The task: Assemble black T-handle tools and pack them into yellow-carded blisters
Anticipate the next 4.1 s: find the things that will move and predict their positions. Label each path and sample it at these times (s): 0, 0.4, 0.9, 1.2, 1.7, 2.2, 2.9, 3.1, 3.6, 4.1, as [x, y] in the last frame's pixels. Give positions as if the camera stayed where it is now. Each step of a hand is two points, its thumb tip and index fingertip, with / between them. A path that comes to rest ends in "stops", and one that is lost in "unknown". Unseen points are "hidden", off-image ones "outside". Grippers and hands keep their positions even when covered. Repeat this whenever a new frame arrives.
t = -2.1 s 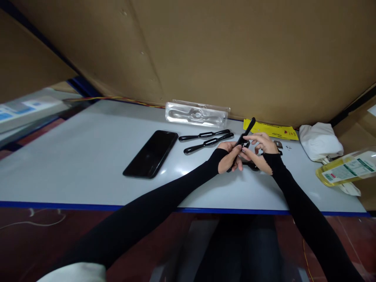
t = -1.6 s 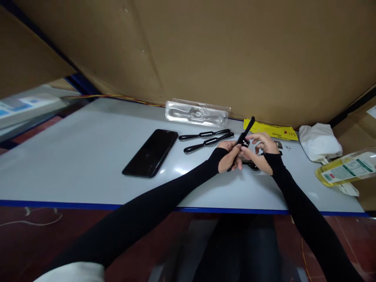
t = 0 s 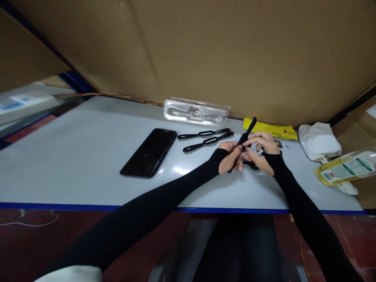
right hand: [250, 147]/[245, 147] [249, 147]/[243, 147] [250, 147]/[244, 147] [250, 146]/[246, 151] [249, 148]/[243, 148] [247, 148]/[242, 143] [247, 148]/[242, 144] [246, 148]/[240, 141] [247, 147]/[245, 140] [247, 147]/[243, 145]

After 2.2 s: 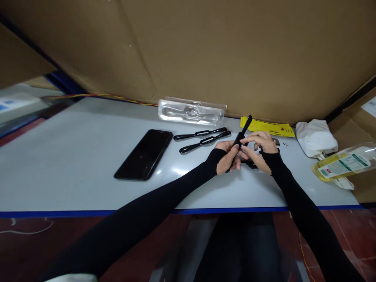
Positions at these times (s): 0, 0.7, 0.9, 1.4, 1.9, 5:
black T-handle tool: [240, 141] [240, 142] [241, 142] [241, 144] [241, 143] [210, 135]
left hand: [246, 143]/[243, 151] [247, 143]/[244, 152] [248, 144]/[244, 152] [247, 143]/[244, 152] [248, 144]/[244, 150] [208, 135]/[209, 135]
right hand: [245, 146]/[240, 141] [245, 147]/[240, 143] [243, 146]/[238, 140] [245, 146]/[243, 139] [245, 146]/[241, 143] [255, 138]/[265, 143]

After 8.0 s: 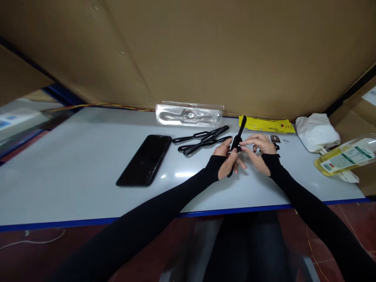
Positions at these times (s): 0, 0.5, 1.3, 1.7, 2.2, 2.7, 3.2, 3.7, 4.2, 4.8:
left hand: [246, 147]/[243, 141] [247, 147]/[243, 143] [247, 148]/[244, 144] [247, 148]/[245, 144] [247, 148]/[245, 144] [248, 150]/[247, 144] [248, 150]/[251, 147] stops
right hand: [247, 147]/[241, 148] [245, 148]/[243, 146] [244, 149]/[241, 146] [245, 149]/[239, 152] [246, 149]/[240, 148] [247, 148]/[239, 149] [245, 152]/[237, 153] [245, 147]/[241, 145] [245, 151]/[240, 146] [245, 151]/[240, 157]

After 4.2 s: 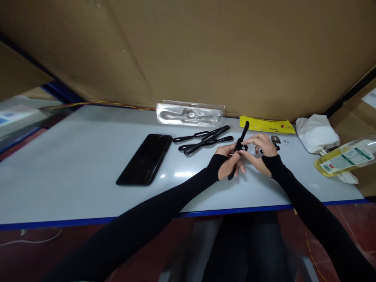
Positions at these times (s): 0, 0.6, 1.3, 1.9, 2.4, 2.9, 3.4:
right hand: [245, 151]/[241, 146] [245, 151]/[240, 157] [245, 152]/[240, 153] [244, 152]/[240, 145] [243, 150]/[240, 144] [243, 152]/[239, 148] [245, 146]/[249, 148]

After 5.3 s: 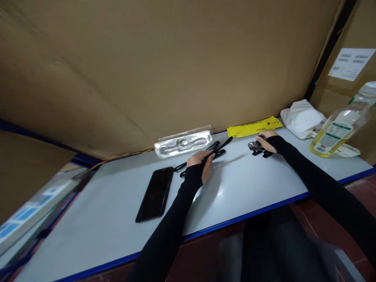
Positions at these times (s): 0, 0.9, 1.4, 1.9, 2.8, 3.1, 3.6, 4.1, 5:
black T-handle tool: [211, 154] [210, 160] [210, 163] [210, 163] [226, 162] [232, 161] [234, 155] stops
left hand: [214, 155]/[215, 154] [213, 162]/[210, 158] [203, 151]/[203, 151] [212, 163]/[213, 161] unknown
right hand: [255, 138]/[261, 141] [258, 138]/[260, 137] [253, 136]/[257, 138] [253, 135]/[256, 137] [261, 147]/[263, 143] [258, 147]/[261, 142] [253, 149]/[253, 143] [250, 148]/[247, 143] [245, 141]/[245, 141]

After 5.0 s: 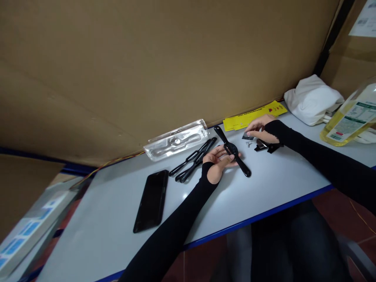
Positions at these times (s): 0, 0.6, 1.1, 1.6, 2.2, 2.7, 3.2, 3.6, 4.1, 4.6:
black T-handle tool: [231, 150] [231, 152] [231, 157] [233, 160] [234, 163] [235, 162] [236, 161] [236, 158] stops
flat metal blade: [248, 136] [234, 153] [232, 155] [235, 159] [236, 160] [236, 160] [237, 160] hidden hidden hidden
small black clamp cap: [260, 147] [260, 147] [260, 147] [260, 147] [257, 146] [255, 145] [240, 148] [236, 155] [235, 157] [233, 158]
left hand: [237, 156]/[230, 147] [235, 151]/[229, 148] [234, 152]/[225, 152] [237, 156]/[228, 155] [239, 158]/[231, 155] [240, 157]/[232, 156] [241, 154]/[232, 155] [237, 151]/[231, 153] [238, 155]/[232, 152] [238, 155]/[235, 150]
right hand: [245, 134]/[245, 133] [229, 150]/[230, 149] [238, 145]/[237, 144] [262, 143]/[256, 137] [256, 150]/[255, 147] [250, 146]/[251, 149] [239, 148]/[243, 149] [235, 155]/[234, 156] [235, 159]/[233, 152] [236, 160]/[233, 152]

